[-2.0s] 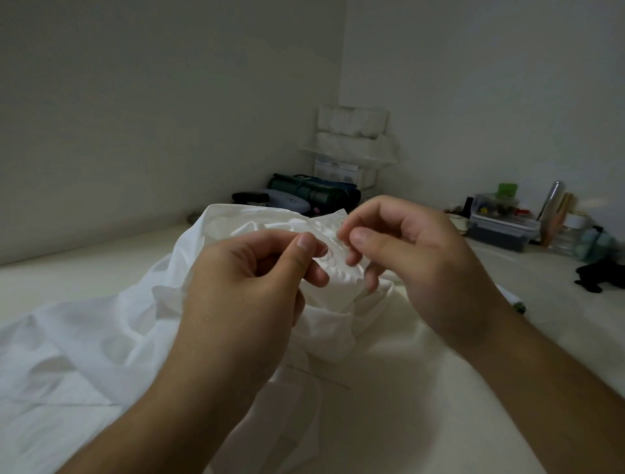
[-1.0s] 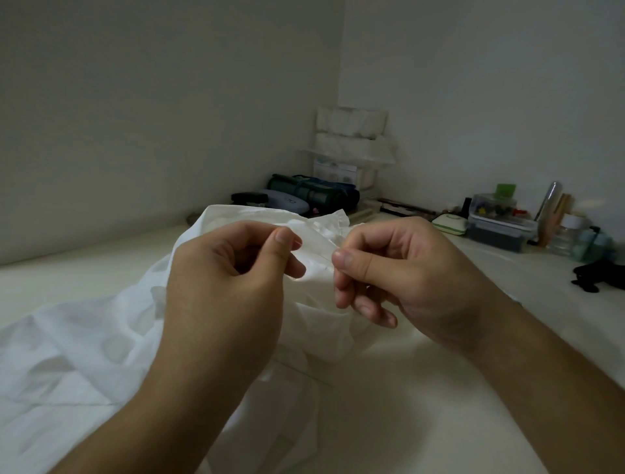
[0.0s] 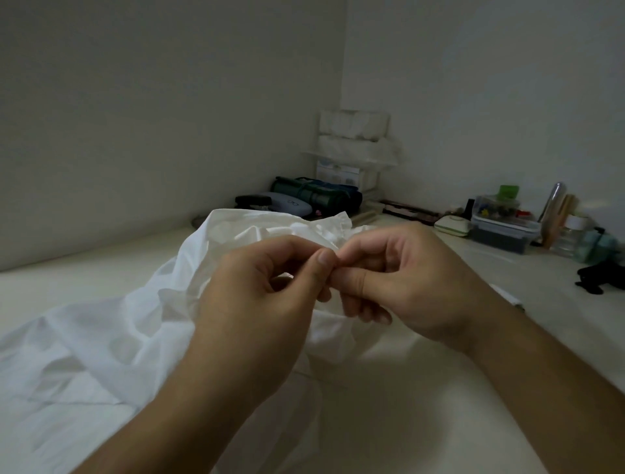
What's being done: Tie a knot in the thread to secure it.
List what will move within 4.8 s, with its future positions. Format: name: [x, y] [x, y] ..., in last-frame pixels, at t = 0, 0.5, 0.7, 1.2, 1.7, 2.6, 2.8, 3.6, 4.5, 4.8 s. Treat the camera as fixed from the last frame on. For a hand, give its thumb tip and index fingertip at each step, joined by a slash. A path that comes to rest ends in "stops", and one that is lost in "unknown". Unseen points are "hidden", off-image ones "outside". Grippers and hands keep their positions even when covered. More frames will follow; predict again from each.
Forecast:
sewing needle: hidden hidden hidden hidden hidden hidden hidden hidden [324, 269] [317, 254]
left hand: [328, 253]/[345, 274] [327, 258]/[343, 284] [326, 257]/[342, 283] [316, 253]/[331, 277] [314, 254]/[329, 279] [325, 263]/[337, 292] [326, 265]/[339, 294] [330, 271]/[349, 277] [314, 270]/[316, 269] [229, 212]/[241, 218]
right hand: [330, 276]/[329, 284] [403, 236]/[394, 231] [350, 274]/[320, 224] [397, 236]/[378, 228] [368, 231]/[362, 253] [395, 235]/[386, 253] [390, 233]/[391, 254] [387, 253]/[346, 202] [324, 276]/[323, 291] [331, 271]/[335, 284]

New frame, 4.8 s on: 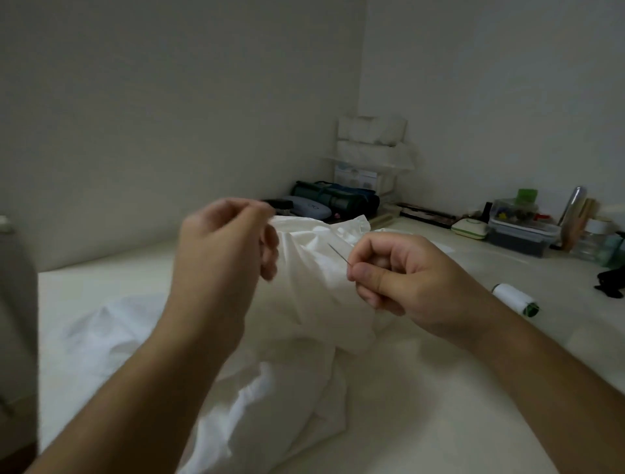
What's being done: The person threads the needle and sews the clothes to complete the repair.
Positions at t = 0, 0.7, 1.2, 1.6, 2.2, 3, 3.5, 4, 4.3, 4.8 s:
white garment: [288, 337] [283, 332] [266, 315] [280, 331] [281, 319] [287, 309] [322, 314] [257, 335] [209, 314] [196, 324]
sewing needle: [341, 256] [317, 265] [305, 216] [340, 230] [324, 195] hidden hidden hidden hidden hidden
left hand: [264, 218]/[275, 224] [262, 276]/[283, 269] [231, 253]/[256, 228] [274, 229]/[266, 255] [287, 246]/[303, 228] [285, 243]/[291, 209] [321, 261]/[317, 228] [254, 295]/[192, 343] [115, 229]/[67, 271] [101, 239]/[105, 206]
right hand: [353, 271]/[357, 283] [334, 286]/[329, 294] [315, 233]/[307, 247] [353, 241]/[342, 258] [331, 228]/[313, 225] [332, 217]/[334, 228] [338, 180]/[341, 182] [349, 170]/[352, 173] [354, 172]/[357, 182] [332, 184]/[339, 194]

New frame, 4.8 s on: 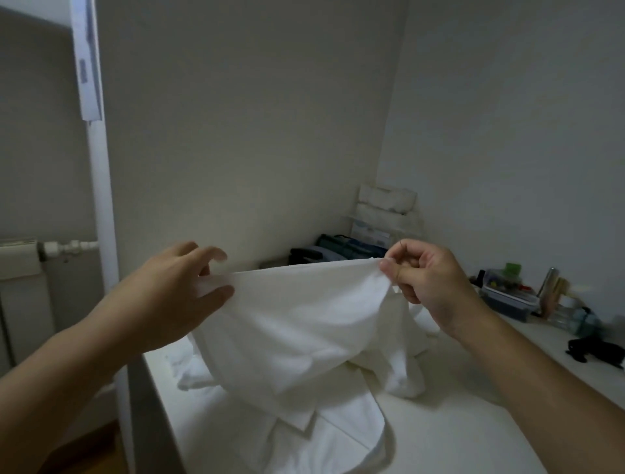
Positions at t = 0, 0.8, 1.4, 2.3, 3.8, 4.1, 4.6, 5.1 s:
white garment: [303, 352] [296, 336] [306, 343] [310, 351] [339, 375] stops
left hand: [231, 287]/[230, 263] [204, 246]/[209, 256] [222, 246]/[230, 250] [219, 287]/[231, 271] [356, 300]/[350, 283] [351, 297]/[351, 294] [352, 302]/[349, 303] [342, 305]/[335, 307]
right hand: [382, 262]/[387, 271] [385, 262]/[394, 269] [397, 258]/[394, 262] [395, 275]/[395, 276] [378, 279]/[377, 277] [377, 278]/[376, 275] [377, 278]/[377, 277] [376, 282]/[381, 288]

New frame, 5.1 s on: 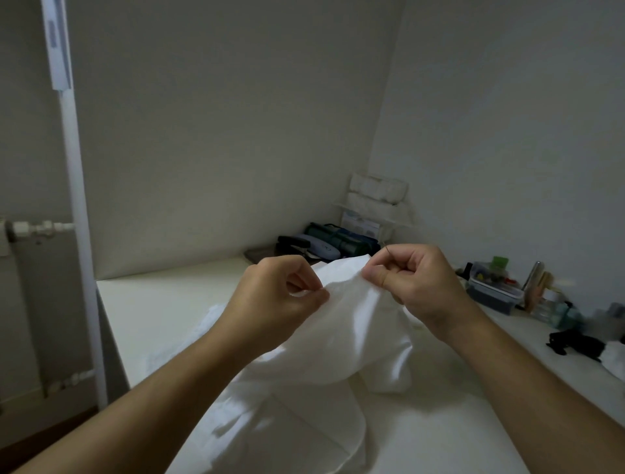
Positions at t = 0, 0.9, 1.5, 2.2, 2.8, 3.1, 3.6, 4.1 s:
white garment: [317, 362] [311, 355] [299, 350] [294, 341] [293, 347] [291, 353] [309, 369] [318, 368]
sewing needle: [390, 252] hidden hidden hidden hidden [397, 256] [379, 259] [385, 262]
left hand: [326, 293]/[319, 295] [318, 308]/[299, 313] [243, 280]/[234, 289] [202, 237]/[213, 245] [201, 257]/[210, 262] [195, 301]/[205, 309] [372, 276]/[366, 273] [341, 282]/[341, 290]
right hand: [363, 270]/[367, 277] [373, 254]/[380, 266] [398, 266]/[400, 280] [386, 280]/[393, 283] [390, 275]/[389, 281] [377, 272]/[377, 277] [360, 276]/[360, 280] [367, 279]/[366, 281]

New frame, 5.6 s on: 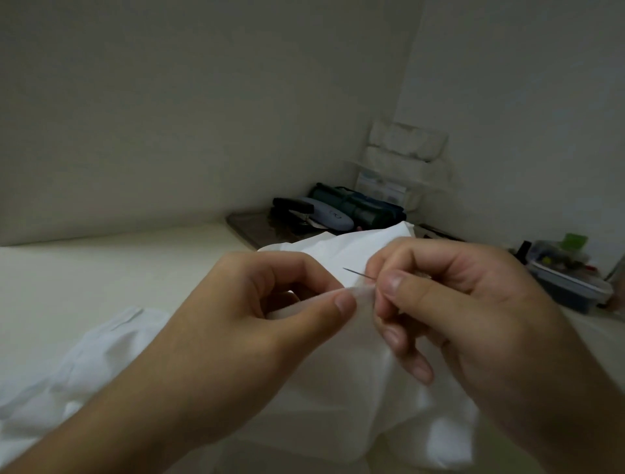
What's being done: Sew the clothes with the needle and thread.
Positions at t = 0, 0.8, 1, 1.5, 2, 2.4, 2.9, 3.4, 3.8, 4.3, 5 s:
white garment: [332, 391] [322, 393] [322, 393] [325, 393] [337, 391] [339, 393] [335, 395] [332, 392] [330, 396] [332, 395] [327, 404]
sewing needle: [361, 275] [376, 304] [375, 303] [372, 301] [376, 300] [420, 311] [356, 308] [361, 300] [365, 294] hidden hidden
white sewing thread: hidden [471, 326] [469, 324] [460, 323] [444, 325] [450, 327] hidden hidden hidden hidden hidden
left hand: [356, 294]/[353, 303] [336, 300]/[340, 301] [336, 296]/[340, 303] [335, 293]/[338, 305] [350, 303]/[352, 309] [353, 306]/[343, 314] [345, 297]/[340, 307] [343, 298]/[336, 306] [342, 299]/[337, 303] [342, 298]/[338, 301] [350, 304]/[345, 310]
right hand: [385, 287]/[390, 325] [388, 312]/[408, 348] [385, 311]/[406, 348] [380, 308]/[398, 344] [372, 303]/[388, 332] [370, 302]/[398, 333] [345, 321]/[347, 299] [368, 295]/[363, 302] [373, 288]/[363, 298] [379, 293]/[359, 293] [376, 306]/[361, 305]

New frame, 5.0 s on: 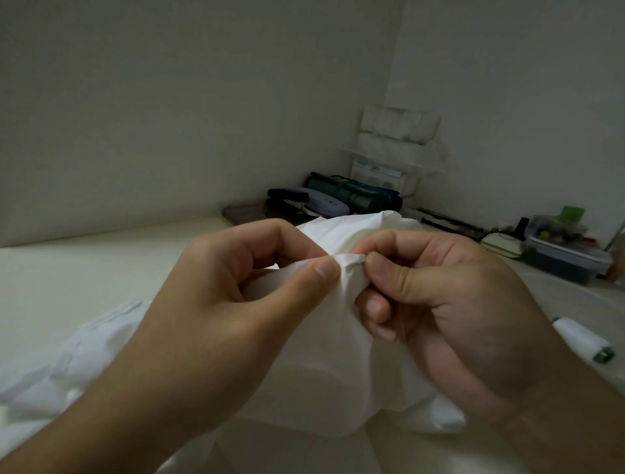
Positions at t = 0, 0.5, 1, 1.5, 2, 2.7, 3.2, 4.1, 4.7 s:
white garment: [317, 366] [321, 370] [304, 357] [311, 358] [309, 364] [313, 369] [303, 374] [323, 374] [319, 379]
sewing needle: hidden hidden [350, 252] [358, 255] [346, 257] [341, 265] [327, 234] hidden hidden
left hand: [334, 267]/[333, 277] [337, 265]/[329, 276] [334, 247]/[316, 266] [342, 258]/[328, 277] [328, 252]/[329, 269] [329, 264]/[326, 277] [341, 269]/[339, 279] [333, 288]/[341, 306] [313, 281]/[329, 303]
right hand: [363, 271]/[347, 270] [356, 274]/[335, 274] [352, 262]/[348, 263] [361, 269]/[361, 272] [346, 260]/[341, 265] [345, 277]/[345, 274] [348, 269]/[353, 239] [424, 200]/[418, 211] [370, 266]/[375, 254]

